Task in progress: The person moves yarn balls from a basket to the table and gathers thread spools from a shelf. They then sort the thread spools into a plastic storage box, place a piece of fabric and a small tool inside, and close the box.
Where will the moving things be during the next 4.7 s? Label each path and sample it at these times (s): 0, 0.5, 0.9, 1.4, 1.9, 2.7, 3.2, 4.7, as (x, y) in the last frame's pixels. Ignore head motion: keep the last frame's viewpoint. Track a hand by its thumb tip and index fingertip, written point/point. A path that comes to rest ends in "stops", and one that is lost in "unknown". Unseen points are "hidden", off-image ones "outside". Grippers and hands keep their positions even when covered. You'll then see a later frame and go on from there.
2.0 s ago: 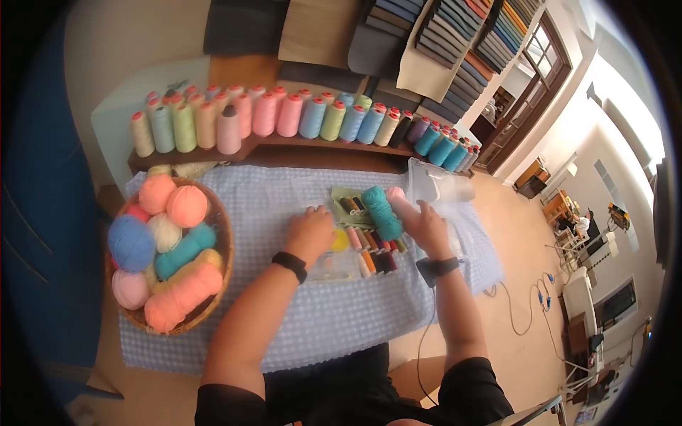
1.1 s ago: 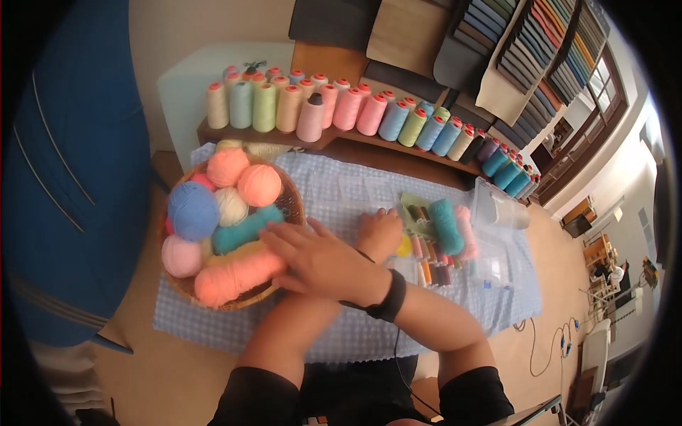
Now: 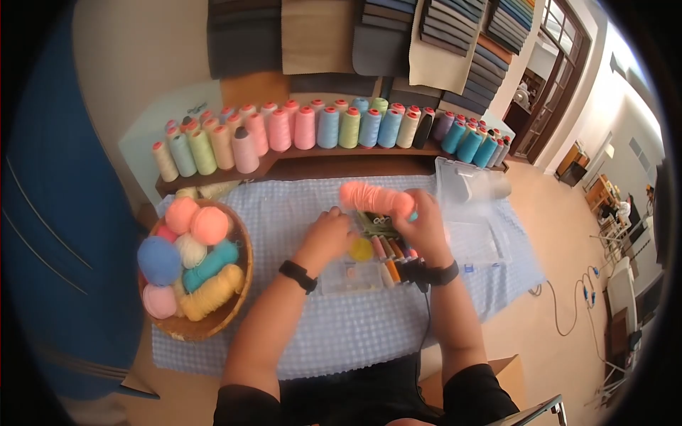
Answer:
coral yarn skein: (377, 199) (376, 231) (360, 244) (361, 244) stops
peach yarn ball: (210, 225) (210, 225) (210, 225) (210, 225) (213, 223) (201, 224) (297, 212) (339, 217)
left hand: (352, 233)/(346, 227) (370, 251)/(360, 237) (353, 257)/(346, 239) (372, 250)/(370, 224) (255, 224)/(247, 207) (226, 236)/(210, 207) (320, 232)/(322, 191) (181, 253)/(158, 228)
right hand: (395, 212)/(405, 196) (394, 228)/(392, 216) (400, 215)/(401, 219) (384, 234)/(386, 233) (387, 229)/(391, 233) stops

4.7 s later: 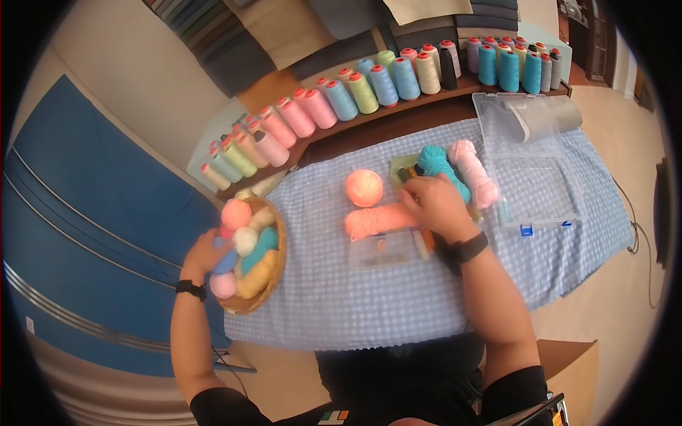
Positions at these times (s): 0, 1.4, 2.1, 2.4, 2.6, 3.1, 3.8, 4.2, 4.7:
blue yarn ball: (224, 257) (329, 210) stops
peach yarn ball: (235, 214) (235, 214) (235, 214) (236, 212) (239, 211) (226, 188) (337, 160) (344, 170) (340, 175)
left hand: (232, 246)/(216, 230) (337, 226)/(331, 192) (237, 242)/(231, 229) (242, 222)/(226, 201) (253, 218)/(235, 203) (235, 196)/(216, 175) (338, 174)/(330, 143) (347, 184)/(345, 161) (273, 171)/(270, 154)

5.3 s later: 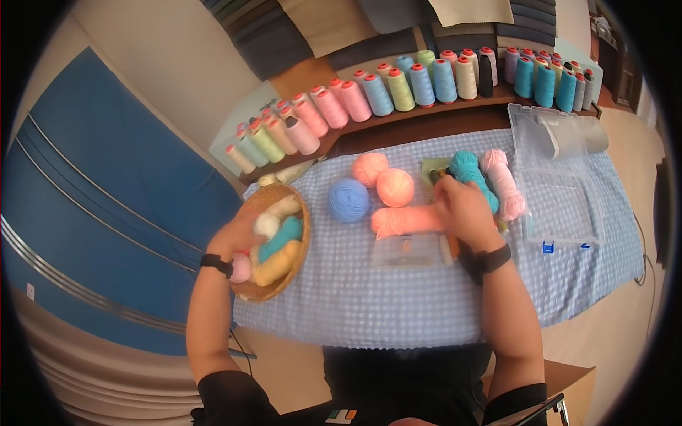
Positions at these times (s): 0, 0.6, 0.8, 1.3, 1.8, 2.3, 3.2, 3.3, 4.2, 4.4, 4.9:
white yarn ball: (265, 226) (253, 206) (276, 181) (400, 146) (415, 139) (400, 136) (413, 167) (413, 172) (407, 148) (405, 157) (402, 158)
left hand: (267, 240)/(268, 216) (255, 220)/(249, 191) (274, 199)/(265, 167) (401, 161)/(397, 127) (418, 148)/(408, 125) (401, 138)/(395, 124) (410, 161)/(412, 153) (410, 166)/(414, 158) (413, 159)/(401, 138) (410, 164)/(398, 147) (278, 170)/(272, 159)
right hand: (441, 197)/(442, 195) (442, 197)/(444, 193) (441, 198)/(442, 193) (442, 200)/(442, 195) (437, 198)/(442, 198) (435, 191)/(444, 183) (435, 188)/(442, 187) (435, 189)/(441, 188) (443, 186)/(444, 181) (443, 189)/(445, 186) (448, 183)/(446, 177)

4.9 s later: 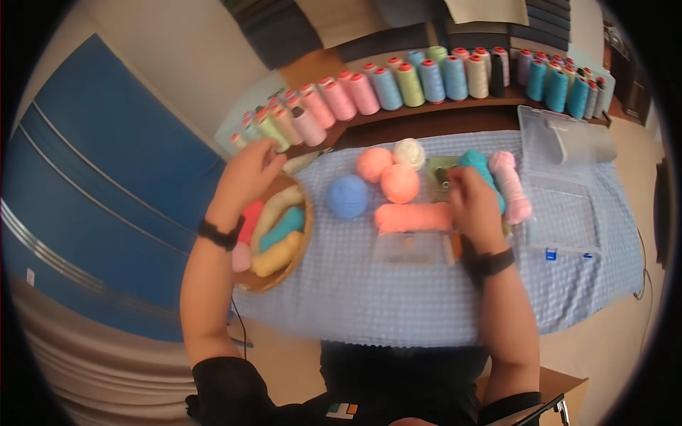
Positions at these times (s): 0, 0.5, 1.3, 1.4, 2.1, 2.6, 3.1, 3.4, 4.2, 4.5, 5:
light pink yarn ball: (241, 257) (238, 258) (257, 191) (284, 173) (345, 160) (341, 166) stops
yellow yarn skein: (276, 255) (276, 255) (276, 255) (276, 255) (276, 255) (276, 255) (281, 251) (284, 250) (357, 241) (354, 239) (339, 246)
left hand: (282, 161)/(277, 150) (250, 255)/(233, 234) (267, 202)/(251, 166) (293, 182)/(278, 152) (351, 164)/(342, 151) (306, 166)/(300, 153) (281, 267)/(279, 241) (283, 266)/(280, 239) (349, 260)/(347, 233) (348, 257)/(341, 235) (268, 230)/(257, 212)
right hand: (454, 183)/(453, 176) (452, 186)/(451, 181) (451, 186)/(451, 182) (452, 187)/(452, 183) (449, 190)/(449, 186) (452, 187)/(451, 182) (446, 189)/(444, 182) (447, 189)/(445, 182) (442, 192)/(442, 187) stops

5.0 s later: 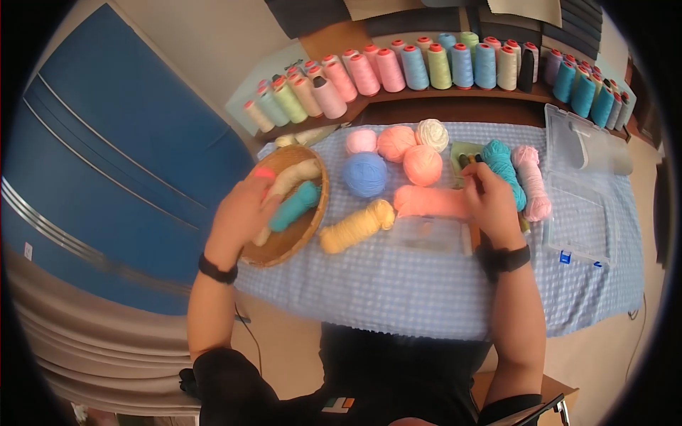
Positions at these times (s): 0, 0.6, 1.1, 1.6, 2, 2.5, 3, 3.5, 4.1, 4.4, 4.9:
hot pink yarn skein: (262, 176) (259, 188) (250, 183) (348, 258) (370, 265) (370, 267) (370, 260) (366, 259) (359, 261) stops
long cream yarn hank: (286, 179) (286, 179) (286, 179) (286, 179) (286, 179) (286, 179) (286, 179) (286, 179) (286, 179) (286, 179) (265, 187)
left hand: (280, 203)/(270, 183) (266, 205)/(248, 192) (251, 198)/(235, 188) (333, 279)/(329, 244) (356, 284)/(358, 254) (355, 286)/(360, 253) (354, 281)/(356, 246) (353, 283)/(353, 247) (269, 204)/(267, 194) (271, 206)/(266, 200) (265, 197)/(260, 187)

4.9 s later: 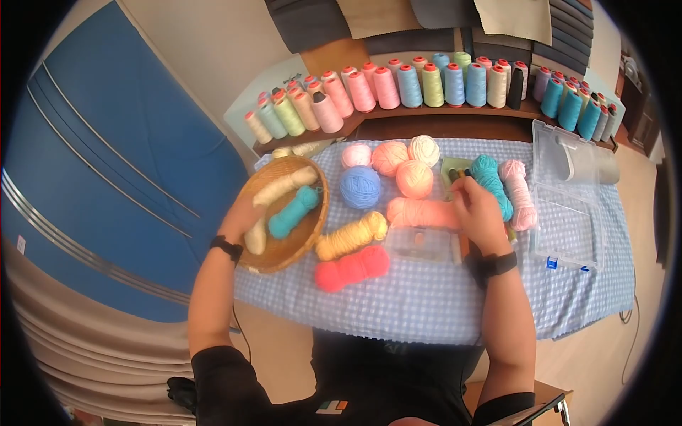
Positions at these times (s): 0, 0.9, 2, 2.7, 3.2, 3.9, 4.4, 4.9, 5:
long cream yarn hank: (265, 196) (298, 162) (443, 216) (454, 216) (428, 217) (402, 238) (410, 237) (405, 241) (404, 241)
teal yarn skein: (293, 212) (293, 212) (293, 212) (293, 212) (293, 212) (294, 207) (297, 204) (276, 189) (283, 193)
left hand: (262, 206)/(257, 196) (271, 176)/(276, 149) (415, 223)/(429, 184) (353, 219)/(359, 177) (247, 228)/(245, 215) (290, 221)/(281, 201) (291, 227)/(282, 209) (275, 217)/(264, 192) (284, 222)/(273, 193)
right hand: (456, 194)/(456, 190) (458, 194)/(462, 188) (418, 244)/(410, 209) (442, 236)/(431, 202) (430, 235)/(424, 194) (412, 262)/(406, 217) (420, 253)/(410, 225) (417, 263)/(408, 227) (417, 268)/(409, 227)

